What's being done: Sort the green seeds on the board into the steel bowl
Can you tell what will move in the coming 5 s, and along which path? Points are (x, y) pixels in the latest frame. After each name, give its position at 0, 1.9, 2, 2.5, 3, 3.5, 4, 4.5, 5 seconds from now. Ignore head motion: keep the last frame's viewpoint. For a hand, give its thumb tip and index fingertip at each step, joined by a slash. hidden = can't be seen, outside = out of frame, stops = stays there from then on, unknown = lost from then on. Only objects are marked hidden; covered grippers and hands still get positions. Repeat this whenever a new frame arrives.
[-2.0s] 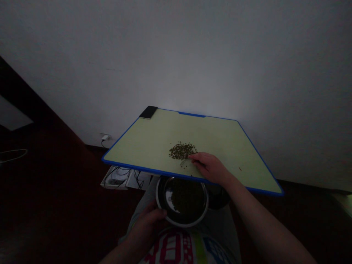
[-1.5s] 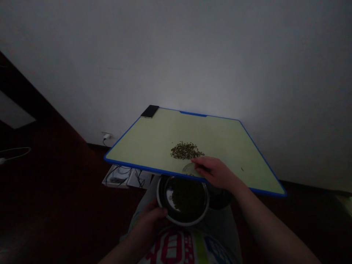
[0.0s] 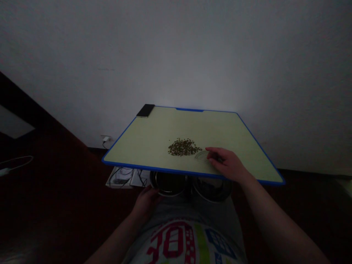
clear plastic scraper: (202, 155) (202, 155) (202, 154) (211, 145) (211, 142) (207, 140) (205, 142) (206, 144) (208, 146)
steel bowl with pale grains: (212, 187) hidden (213, 187) (197, 196) (192, 200) (195, 198) stops
right hand: (210, 159)/(203, 150) (211, 159)/(203, 150) (211, 159)/(203, 150) (217, 149)/(215, 141) (218, 145)/(213, 138) (212, 140)/(205, 135) (211, 142)/(203, 137) (212, 144)/(204, 139) (214, 146)/(205, 141)

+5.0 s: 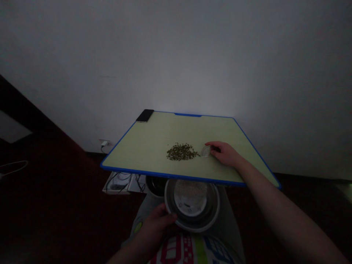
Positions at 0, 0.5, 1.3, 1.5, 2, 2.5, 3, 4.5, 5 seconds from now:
clear plastic scraper: (206, 151) (206, 150) (204, 152) (204, 153) (207, 154) (208, 155) (208, 153) (200, 155) (197, 161)
right hand: (212, 151)/(204, 146) (212, 151)/(205, 145) (210, 152)/(203, 146) (211, 152)/(203, 146) (214, 154)/(206, 148) (214, 155)/(206, 149) (213, 154)/(206, 147) (205, 156)/(197, 148) (204, 161)/(195, 154)

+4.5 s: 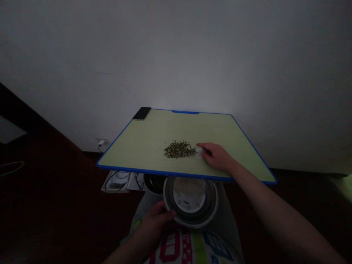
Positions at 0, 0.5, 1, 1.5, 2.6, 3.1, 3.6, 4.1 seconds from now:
clear plastic scraper: (198, 152) (195, 158) (192, 167) (195, 171) (191, 167) (196, 166) (200, 156) (200, 154)
right hand: (203, 153)/(195, 146) (202, 158)/(193, 152) (200, 166)/(190, 160) (203, 169)/(193, 164) (198, 165)/(188, 159) (204, 165)/(195, 159) (206, 157)/(199, 150) (206, 155)/(200, 148)

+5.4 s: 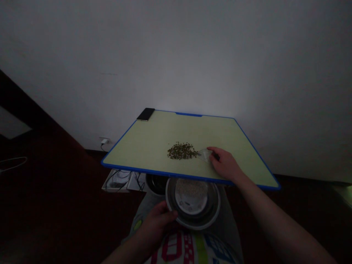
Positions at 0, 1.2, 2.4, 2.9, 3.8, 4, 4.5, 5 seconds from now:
right hand: (211, 156)/(206, 149) (210, 156)/(205, 150) (208, 158)/(201, 151) (208, 156)/(202, 150) (208, 156)/(202, 150) (206, 156)/(200, 150) stops

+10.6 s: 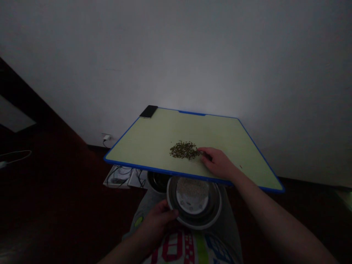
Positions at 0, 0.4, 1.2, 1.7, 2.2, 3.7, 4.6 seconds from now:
clear plastic scraper: (197, 154) (192, 160) (192, 168) (197, 168) (207, 164) (211, 158) (209, 149)
steel bowl with green seeds: (164, 180) (164, 180) (164, 180) (164, 180) (164, 180) (165, 180) (176, 189)
steel bowl with pale grains: (194, 199) (194, 199) (194, 199) (194, 198) (211, 198) (214, 195) (214, 195)
left hand: (181, 212)/(182, 204) (181, 213)/(181, 204) (180, 211)/(181, 204) (181, 210)/(181, 202) (201, 203)/(200, 198) (158, 187)/(155, 183) (164, 202)/(163, 190)
right hand: (203, 157)/(195, 151) (199, 158)/(191, 153) (199, 166)/(190, 161) (205, 168)/(196, 162) (214, 164)/(206, 158) (216, 158)/(210, 151) (215, 148)/(208, 144)

